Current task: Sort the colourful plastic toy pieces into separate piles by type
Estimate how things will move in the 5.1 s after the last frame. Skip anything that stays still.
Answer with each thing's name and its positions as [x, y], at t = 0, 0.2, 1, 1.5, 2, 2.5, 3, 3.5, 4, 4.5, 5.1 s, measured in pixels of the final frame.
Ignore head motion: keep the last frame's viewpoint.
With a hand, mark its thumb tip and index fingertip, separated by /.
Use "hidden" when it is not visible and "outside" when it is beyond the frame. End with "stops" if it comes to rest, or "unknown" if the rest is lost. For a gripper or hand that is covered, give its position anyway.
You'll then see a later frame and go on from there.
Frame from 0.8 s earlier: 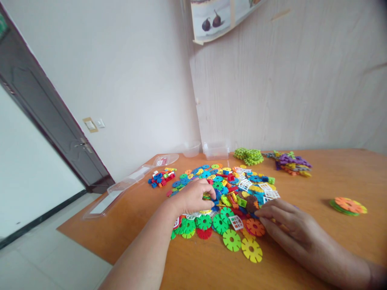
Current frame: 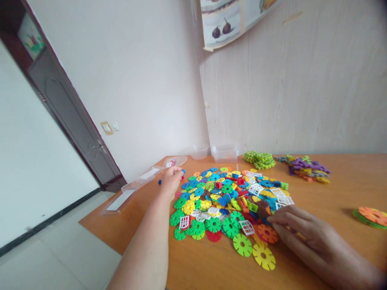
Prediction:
orange snowflake disc: [267, 234] [267, 234] [267, 234] [267, 234] [267, 234] [267, 234] [265, 232] [284, 209] [301, 212] [347, 203] [375, 223]
left hand: [183, 173]/[183, 172] [176, 175]/[176, 176] [182, 176]/[183, 177] [183, 176]/[186, 177] [197, 160]/[197, 158] [217, 159]/[215, 157] [225, 165]/[224, 165] [279, 200]/[276, 197] [283, 201]/[277, 193] [253, 178]/[249, 178] [249, 179]/[246, 179]
right hand: [279, 232]/[270, 229] [279, 231]/[270, 229] [280, 231]/[271, 228] [282, 229]/[271, 227] [292, 208]/[283, 205] [289, 217]/[277, 214] [273, 238]/[272, 238] [284, 203]/[278, 212] [289, 212]/[279, 195] [340, 205]/[339, 202] [363, 215]/[360, 212]

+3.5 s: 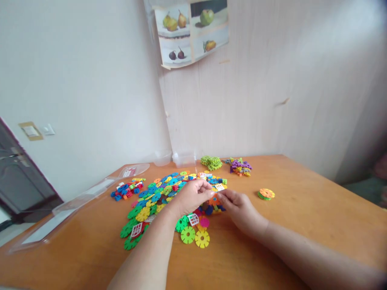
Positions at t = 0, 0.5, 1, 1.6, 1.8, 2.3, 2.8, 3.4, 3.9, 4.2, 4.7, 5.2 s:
orange snowflake disc: [215, 200] [225, 199] [255, 189] [266, 200] [270, 204] [280, 203] stops
green snowflake disc: hidden hidden hidden hidden hidden hidden hidden [219, 205] [245, 191] [252, 195] [257, 198] [270, 208]
left hand: [213, 194]/[213, 192] [217, 194]/[215, 188] [198, 179]/[197, 180] [196, 180]/[195, 181] [190, 179]/[188, 180] [184, 189]/[183, 184] [183, 190]/[182, 190] [219, 199]/[217, 190] [193, 175]/[191, 173] [173, 169]/[171, 171] [164, 171]/[162, 173] [165, 174]/[166, 177]
right hand: [218, 195]/[216, 204] [221, 202]/[216, 190] [253, 191]/[254, 190] [264, 196]/[264, 194] [262, 192]/[263, 192] [234, 197]/[231, 195] [231, 196]/[229, 195] [218, 215]/[211, 196] [240, 194]/[243, 190] [247, 198]/[253, 195] [253, 202]/[257, 198] [260, 202]/[263, 201]

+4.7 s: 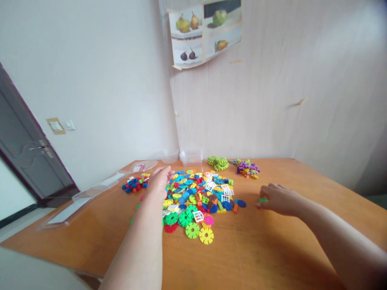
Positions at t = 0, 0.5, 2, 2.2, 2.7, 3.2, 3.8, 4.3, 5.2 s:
green snowflake disc: [264, 201] [279, 212] stops
blue snowflake disc: hidden hidden [217, 192] [228, 203] [255, 195] [268, 201] hidden hidden [278, 205]
left hand: [171, 167]/[170, 169] [173, 171]/[173, 173] [219, 190]/[219, 180] [232, 200]/[230, 186] [195, 173]/[194, 172] [182, 177]/[183, 177] [184, 186]/[185, 181] [184, 181]/[185, 185] [225, 192]/[221, 181]
right hand: [259, 204]/[264, 200] [268, 204]/[270, 204] [229, 204]/[222, 185] [226, 209]/[218, 195] [252, 197]/[253, 194] [266, 203]/[269, 201] [253, 196]/[255, 191] [248, 199]/[249, 192] [233, 203]/[230, 196]

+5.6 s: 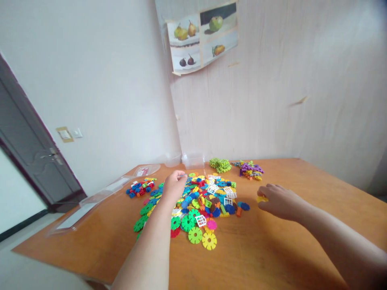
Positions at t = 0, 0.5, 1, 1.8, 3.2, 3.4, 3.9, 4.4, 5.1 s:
yellow snowflake disc: [262, 199] [274, 204] [288, 212] stops
blue snowflake disc: hidden hidden hidden [232, 206] [278, 205] [275, 205] [282, 213] stops
green snowflake disc: hidden hidden hidden hidden hidden hidden hidden [191, 187] [228, 204]
left hand: [186, 176]/[186, 175] [189, 188]/[189, 185] [186, 185]/[189, 186] [234, 204]/[232, 191] [190, 189]/[192, 189] [191, 189]/[192, 189] [192, 190]/[192, 189] [191, 192]/[190, 186] [228, 196]/[223, 192]
right hand: [262, 202]/[260, 199] [274, 207]/[274, 203] [270, 199]/[277, 200] [230, 213]/[222, 198] [279, 210]/[279, 206] [274, 210]/[276, 206] [267, 205]/[264, 198] [260, 203]/[258, 194] [230, 213]/[222, 190]

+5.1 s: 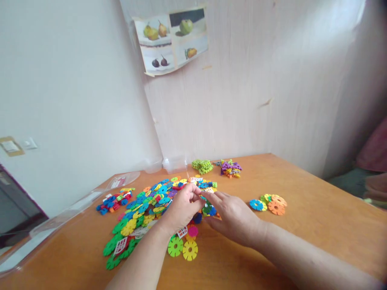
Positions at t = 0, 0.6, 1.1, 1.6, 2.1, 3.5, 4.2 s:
green snowflake disc: [207, 208] [237, 198] [250, 200] hidden hidden hidden hidden
blue snowflake disc: hidden hidden hidden hidden [178, 192] [251, 199] hidden
left hand: [206, 200]/[202, 196] [168, 185]/[169, 185] [168, 203]/[167, 197] [165, 199]/[166, 201] [176, 189]/[178, 188] [172, 195]/[171, 192] [168, 202]/[170, 197]
right hand: [210, 217]/[201, 194] [234, 202]/[239, 199] [249, 207]/[252, 201] [252, 202]/[254, 200] [230, 195]/[230, 189] [251, 202]/[252, 200] [244, 199]/[245, 194]

